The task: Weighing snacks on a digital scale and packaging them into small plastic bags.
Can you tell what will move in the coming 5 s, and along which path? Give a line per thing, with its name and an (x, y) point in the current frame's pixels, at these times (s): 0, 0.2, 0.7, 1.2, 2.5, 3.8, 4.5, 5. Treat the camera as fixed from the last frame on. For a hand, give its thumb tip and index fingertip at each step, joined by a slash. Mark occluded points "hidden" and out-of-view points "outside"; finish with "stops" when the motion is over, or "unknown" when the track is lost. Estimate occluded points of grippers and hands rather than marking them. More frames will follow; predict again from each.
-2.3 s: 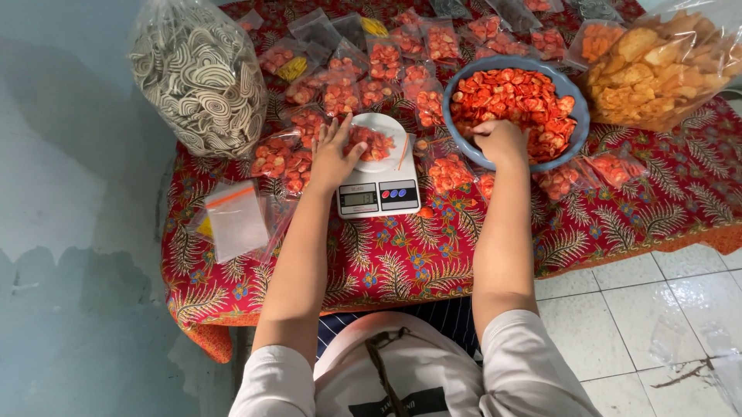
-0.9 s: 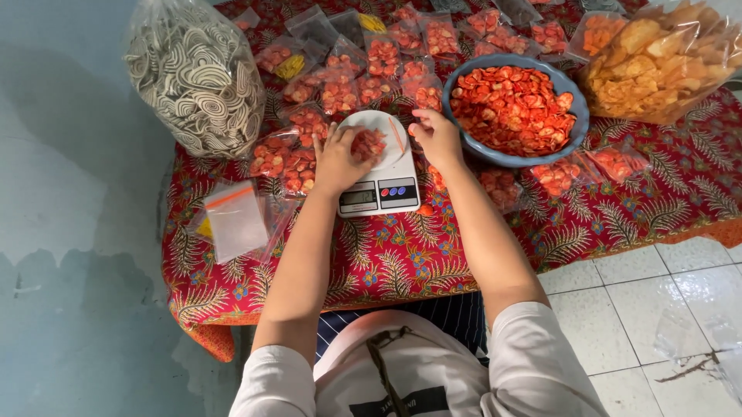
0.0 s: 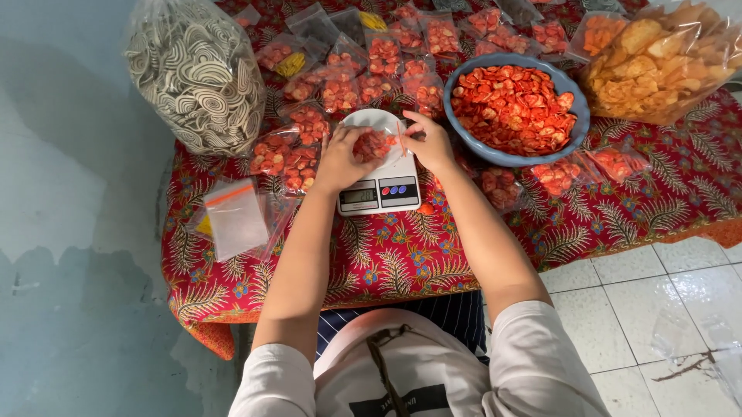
red chip: hidden hidden hidden hidden hidden hidden (420, 117) (407, 133)
left hand: (382, 167)/(372, 128) (381, 166)/(371, 129) (379, 158)/(370, 129) (371, 141)/(361, 117) (359, 130)/(355, 113) (359, 129)/(355, 113) (364, 141)/(354, 117) (357, 142)/(347, 119)
right hand: (400, 139)/(402, 114) (408, 128)/(410, 109) (455, 101)/(450, 90) (485, 117)/(482, 109) (469, 134)/(465, 119) (471, 131)/(471, 128) (424, 115)/(426, 108) (412, 131)/(413, 127)

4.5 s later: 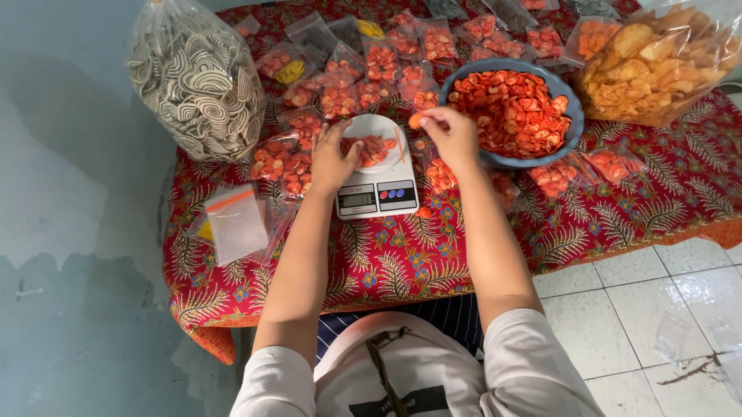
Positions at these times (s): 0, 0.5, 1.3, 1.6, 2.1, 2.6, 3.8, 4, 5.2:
small zip bag filled with red chips: (374, 151) (370, 147) (373, 147) (372, 147) (373, 148) (372, 148) (365, 147) (372, 147) (370, 123)
red chip: (416, 120) (404, 137) hidden hidden hidden hidden hidden hidden hidden
left hand: (361, 145)/(352, 122) (355, 146)/(345, 124) (354, 142)/(344, 124) (354, 137)/(344, 121) (355, 138)/(345, 123) (356, 138)/(345, 122) (357, 140)/(346, 123) (360, 143)/(358, 127) (370, 146)/(368, 137)
right hand: (420, 119)/(423, 112) (409, 135)/(410, 131) (402, 128)/(400, 134) (409, 124)/(401, 145) (407, 124)/(393, 154) (411, 119)/(404, 138) (385, 200)/(380, 123) (386, 199)/(381, 125) (413, 117)/(412, 106)

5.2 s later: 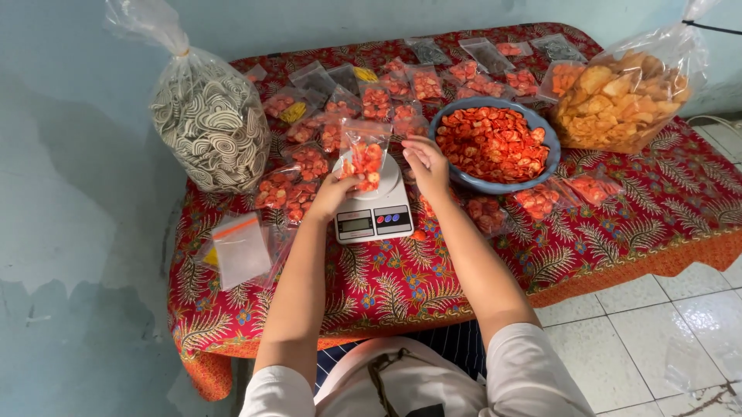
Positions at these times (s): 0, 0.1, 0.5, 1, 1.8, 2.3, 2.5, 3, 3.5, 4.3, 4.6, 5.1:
small zip bag filled with red chips: (365, 156) (369, 161) (376, 169) (380, 172) (385, 175) (389, 177) (392, 181) (390, 186) (308, 137) (315, 148) (310, 149) (344, 132)
blue bowl of red chips: (494, 144) (494, 144) (494, 144) (494, 144) (494, 144) (494, 144) (494, 144) (494, 144) (495, 143) (500, 143) (508, 143) (511, 139)
left hand: (366, 176)/(364, 168) (364, 181)/(365, 172) (373, 188)/(374, 181) (375, 190)/(374, 187) (376, 192)/(378, 170) (379, 193)/(380, 184) (380, 193)/(382, 186) (380, 196)/(381, 188) (319, 149)/(312, 150) (332, 158)/(317, 151) (327, 160)/(314, 150) (347, 145)/(345, 143)
right hand: (404, 149)/(403, 140) (405, 150)/(403, 142) (403, 155)/(405, 151) (406, 156)/(405, 153) (401, 159)/(402, 156) (402, 157)/(403, 153) (403, 158)/(404, 155) (402, 157)/(403, 152) (446, 130)/(431, 119) (441, 138)/(435, 141) (458, 141)/(446, 142) (409, 149)/(403, 142)

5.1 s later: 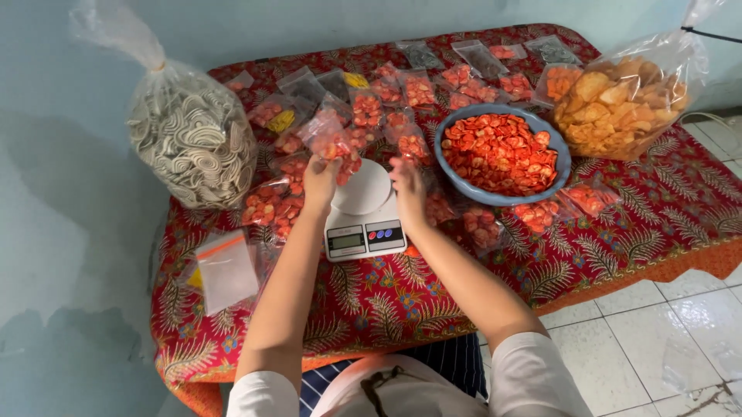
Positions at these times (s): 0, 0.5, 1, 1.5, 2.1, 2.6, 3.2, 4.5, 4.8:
small zip bag filled with red chips: (332, 146) (407, 90) (419, 87) stops
left hand: (335, 160)/(332, 157) (408, 110)/(404, 102) (407, 106)/(394, 90) (287, 196)/(282, 189) (265, 277)/(241, 242) (250, 278)/(242, 264) (252, 279)/(244, 272) (243, 290)/(238, 279) (254, 286)/(242, 272)
right hand: (399, 166)/(392, 158) (378, 179)/(377, 168) (403, 169)/(405, 155) (405, 166)/(407, 150) (413, 160)/(413, 149) (423, 156)/(417, 148) (431, 153)/(423, 147) (453, 148)/(437, 142) (415, 160)/(404, 160)

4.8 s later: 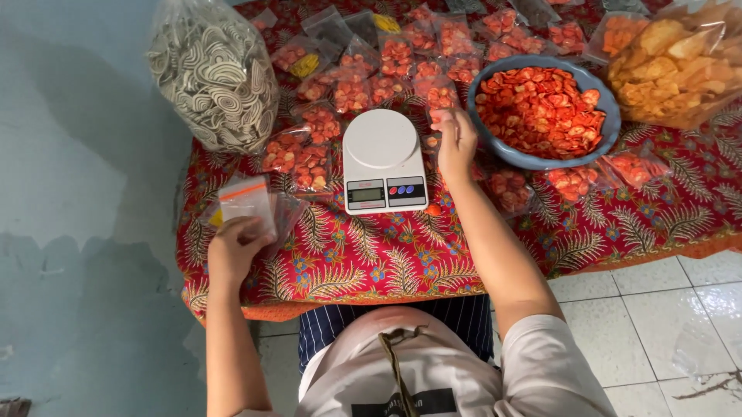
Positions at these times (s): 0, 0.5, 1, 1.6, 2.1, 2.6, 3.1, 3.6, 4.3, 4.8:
empty clear zip bag: (247, 207) (246, 209) (259, 218) (253, 213) (239, 215) (150, 159) (332, 104) (363, 90) (358, 128) (336, 123)
left hand: (272, 236)/(261, 222) (262, 226)/(259, 224) (268, 188)/(255, 187) (245, 189)/(249, 187) (216, 200)/(213, 189) (150, 183)/(129, 180) (323, 137)/(320, 109) (348, 111)/(345, 108) (355, 122)/(347, 116) (355, 121)/(352, 123)
right hand: (446, 115)/(434, 115) (405, 133)/(395, 137) (300, 190)/(298, 186) (274, 195)/(257, 170) (259, 232)/(246, 190) (252, 239)/(245, 198) (353, 115)/(344, 116) (388, 102)/(406, 85) (367, 126)/(369, 114) (355, 133)/(355, 118)

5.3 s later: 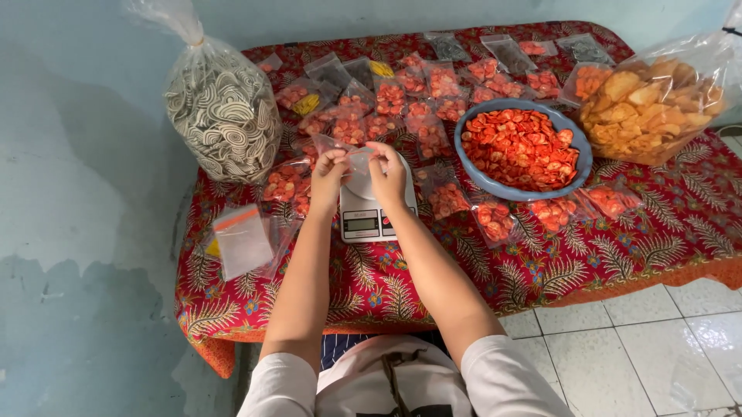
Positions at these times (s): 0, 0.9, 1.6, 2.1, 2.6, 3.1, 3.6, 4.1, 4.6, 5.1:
empty clear zip bag: (345, 159) (341, 161) (337, 156) (349, 156) (336, 160) (346, 166) (345, 167) (341, 174) (361, 173) (375, 176)
left hand: (348, 161)/(344, 153) (347, 162)/(347, 155) (343, 163)/(332, 144) (361, 173)/(355, 146) (329, 151)/(308, 135) (322, 151)/(330, 163) (323, 155)/(327, 164) (318, 161)/(318, 165) (351, 166)/(318, 134) (379, 197)/(369, 171)
right hand: (373, 159)/(368, 145) (352, 173)/(352, 151) (369, 163)/(355, 163) (361, 167)/(359, 150) (352, 169)/(355, 148) (352, 176)/(353, 152) (352, 175)/(349, 155) (355, 178)/(344, 167) (358, 186)/(356, 155) (396, 160)/(396, 155)

